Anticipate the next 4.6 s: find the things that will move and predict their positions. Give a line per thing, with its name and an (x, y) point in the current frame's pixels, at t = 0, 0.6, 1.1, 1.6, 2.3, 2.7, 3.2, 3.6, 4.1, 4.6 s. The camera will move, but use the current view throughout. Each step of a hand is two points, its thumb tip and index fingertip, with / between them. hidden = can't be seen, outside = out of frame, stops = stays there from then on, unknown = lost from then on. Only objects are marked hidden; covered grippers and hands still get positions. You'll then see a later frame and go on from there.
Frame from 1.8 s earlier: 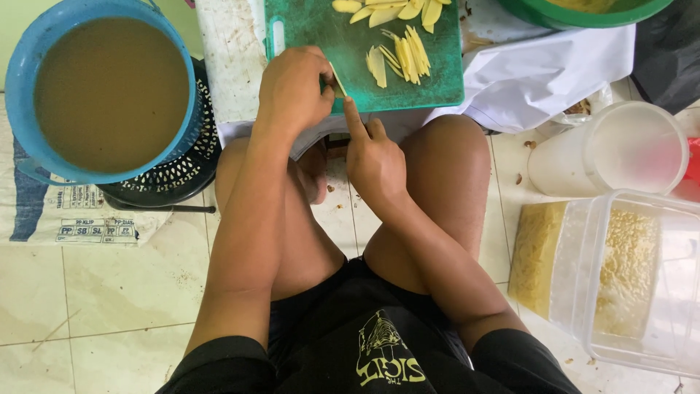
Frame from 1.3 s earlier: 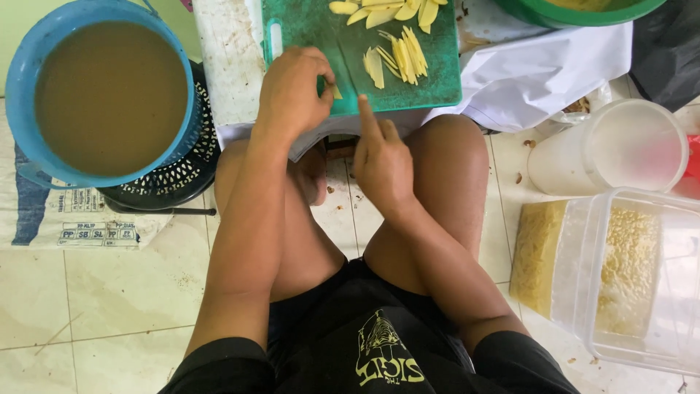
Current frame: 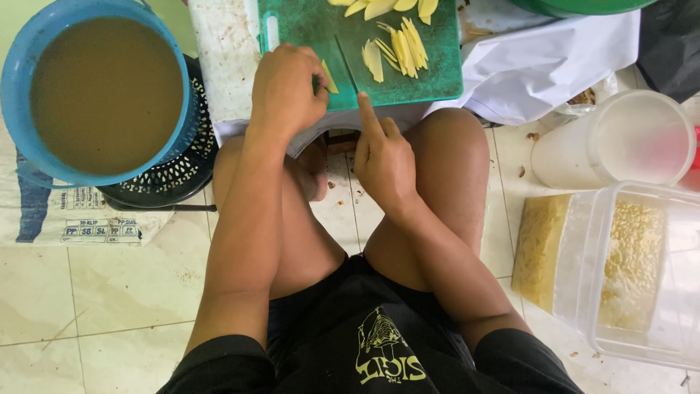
black-handled knife: (357, 90) (340, 96) (337, 85) (339, 97) (332, 86) (349, 86) (334, 96) (342, 84) (335, 97) (329, 91)
left hand: (315, 88)/(319, 92) (311, 87)/(318, 93) (308, 86)/(316, 90) (310, 86)/(318, 91) (310, 88)/(313, 94) (311, 84)/(317, 93) (310, 88)/(316, 91) (310, 85)/(316, 92) (301, 87)/(307, 91) (302, 89)/(310, 89)
right hand: (371, 137)/(365, 96) (355, 144)/(347, 102) (352, 131)/(343, 91) (354, 142)/(347, 102) (346, 133)/(341, 91) (363, 136)/(357, 93) (350, 142)/(342, 102) (355, 131)/(350, 89) (352, 143)/(344, 102) (344, 134)/(336, 96)

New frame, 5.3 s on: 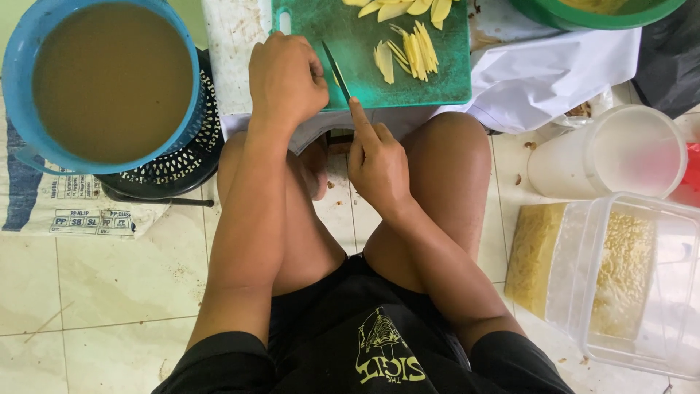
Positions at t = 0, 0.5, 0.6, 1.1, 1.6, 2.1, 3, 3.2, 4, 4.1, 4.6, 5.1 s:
black-handled knife: (347, 94) (345, 89) (344, 89) (358, 90) (382, 85) (410, 85) (456, 86) (461, 88) (379, 104) (369, 103) (367, 99) (358, 96)
yellow potato slice: (336, 74) (336, 74) (335, 74) (331, 74) (376, 67) hidden hidden hidden hidden hidden hidden hidden
yellow potato slice: hidden hidden hidden hidden hidden hidden outside (379, 11) (328, 60) (331, 69) (348, 78) (348, 77)
small pile of thin potato slivers: (384, 61) (384, 61) (384, 61) (384, 61) (385, 65) (403, 64) (384, 66) stops
left hand: (306, 77)/(313, 84) (315, 83)/(320, 86) (316, 85)/(325, 82) (310, 78)/(320, 81) (333, 79)/(356, 64) (377, 87)/(393, 72) (394, 14)/outside (398, 14)/(398, 8) (317, 64)/(314, 56) (322, 73)/(325, 72) (337, 86)/(340, 84) (335, 82)/(339, 82)
right hand: (363, 139)/(355, 100) (360, 133)/(352, 93) (360, 135)/(352, 93) (370, 133)/(365, 93) (394, 127)/(384, 93) (417, 125)/(405, 91) (448, 127)/(466, 86) (455, 127)/(472, 91) (388, 142)/(392, 105) (376, 140)/(380, 103) (375, 138)/(376, 99) (364, 145)/(366, 101)

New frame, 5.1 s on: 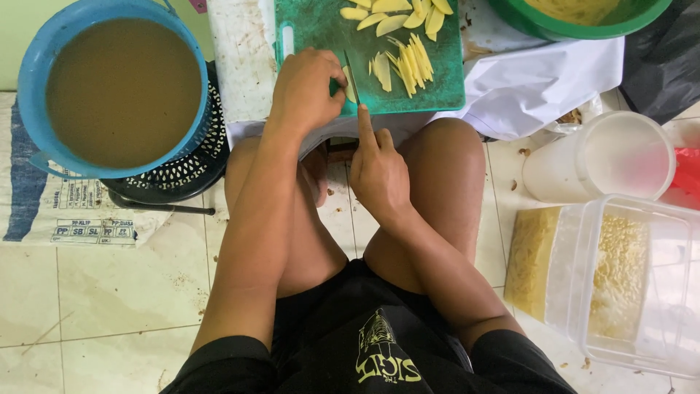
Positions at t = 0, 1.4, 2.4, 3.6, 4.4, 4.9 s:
black-handled knife: (359, 103) (354, 103) (372, 96) (359, 102) (351, 97) (348, 107)
left hand: (336, 90)/(340, 89) (335, 89)/(338, 90) (335, 90)/(336, 96) (325, 83)/(324, 86) (334, 86)/(332, 89) (317, 68)/(319, 60)

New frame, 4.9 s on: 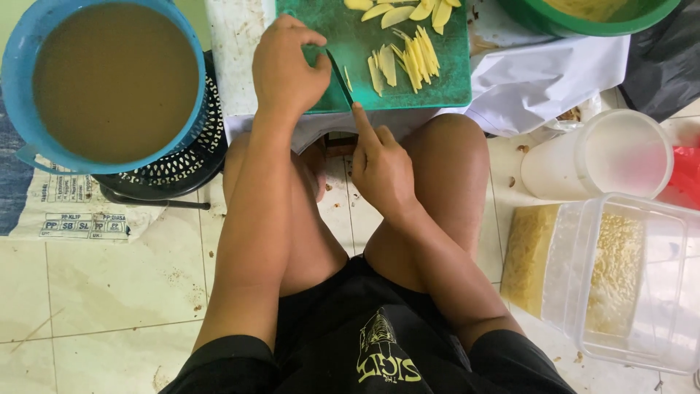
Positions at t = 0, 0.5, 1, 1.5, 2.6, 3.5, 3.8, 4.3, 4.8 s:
black-handled knife: (350, 100) (397, 86) (466, 83) (474, 93) (454, 113) (442, 121) (471, 128) (421, 104) (394, 91)
yellow potato slice: (348, 79) (382, 72) hidden hidden hidden hidden hidden hidden hidden
yellow potato slice: hidden hidden hidden hidden (364, 57) (360, 66) (376, 68) (400, 79) (389, 86)
small pile of thin potato slivers: (386, 66) (395, 66) (414, 61) stops
left hand: (319, 59)/(321, 51) (327, 57)/(329, 44) (366, 27)/(363, 23) (361, 19)/(366, 17) (359, 73)/(358, 49) (353, 78)/(349, 75) (368, 81)/(373, 60) (387, 101)/(394, 98) (377, 114)/(382, 106)
right hand: (366, 146)/(358, 106) (409, 124)/(406, 85) (465, 124)/(481, 85) (475, 132)/(488, 94) (464, 146)/(471, 110) (451, 152)/(454, 119) (475, 159)/(481, 128) (422, 133)/(427, 98) (404, 126)/(398, 90)

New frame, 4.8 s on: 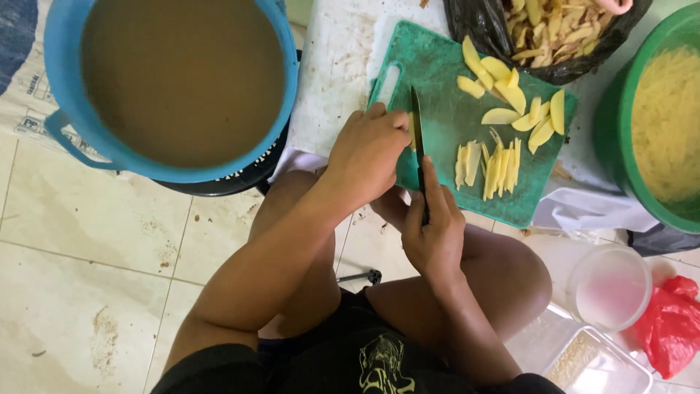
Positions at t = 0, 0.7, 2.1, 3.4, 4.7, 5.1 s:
black-handled knife: (420, 155) (408, 159) (400, 159) stops
yellow potato slice: (412, 130) (391, 120) (388, 129) hidden (381, 125) (381, 126)
left hand: (392, 157)/(399, 150) (381, 149)/(388, 144) (390, 140)/(384, 142) (392, 140)/(386, 141) (375, 141)/(373, 146) (369, 138)/(371, 141)
right hand: (421, 196)/(425, 158) (414, 195)/(413, 162) (410, 197)/(404, 163) stops

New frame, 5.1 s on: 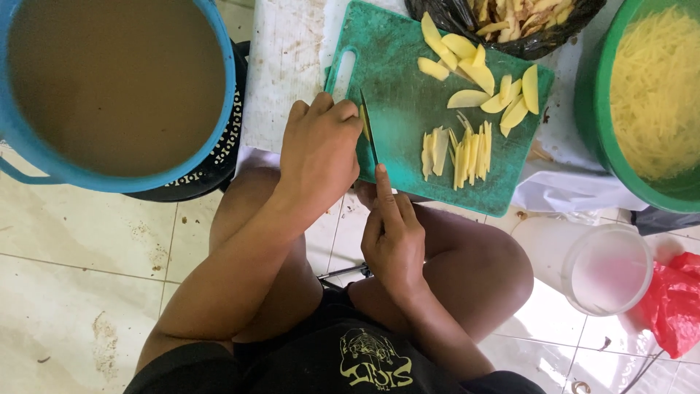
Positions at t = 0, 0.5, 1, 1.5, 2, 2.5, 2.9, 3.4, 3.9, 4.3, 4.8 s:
black-handled knife: (375, 161) (384, 153) (376, 161) (381, 163) (375, 163) (373, 160) (376, 159) (372, 157) (368, 161) (361, 152) (388, 160)
yellow potato slice: (364, 123) (364, 121) (363, 120) (361, 119) (360, 119) (357, 120) (358, 118) (353, 112) (358, 117) (353, 117) hidden
left hand: (351, 134)/(352, 137) (359, 116)/(359, 131) (345, 126)/(354, 131) (348, 137)/(361, 133) (340, 128)/(353, 124) (342, 126)/(353, 126) (348, 116)/(352, 126) (338, 127)/(348, 118) (333, 128)/(344, 119) (335, 120)/(348, 118) (335, 128)/(346, 127)
right hand: (383, 202)/(380, 165) (388, 195)/(386, 158) (378, 202)/(378, 164) (381, 200)/(385, 162) (383, 201)/(381, 165) (385, 198)/(376, 161) (386, 196)/(381, 160) (376, 200)/(374, 163) (372, 201)/(373, 163) (367, 193)/(366, 153) (389, 198)/(394, 161)

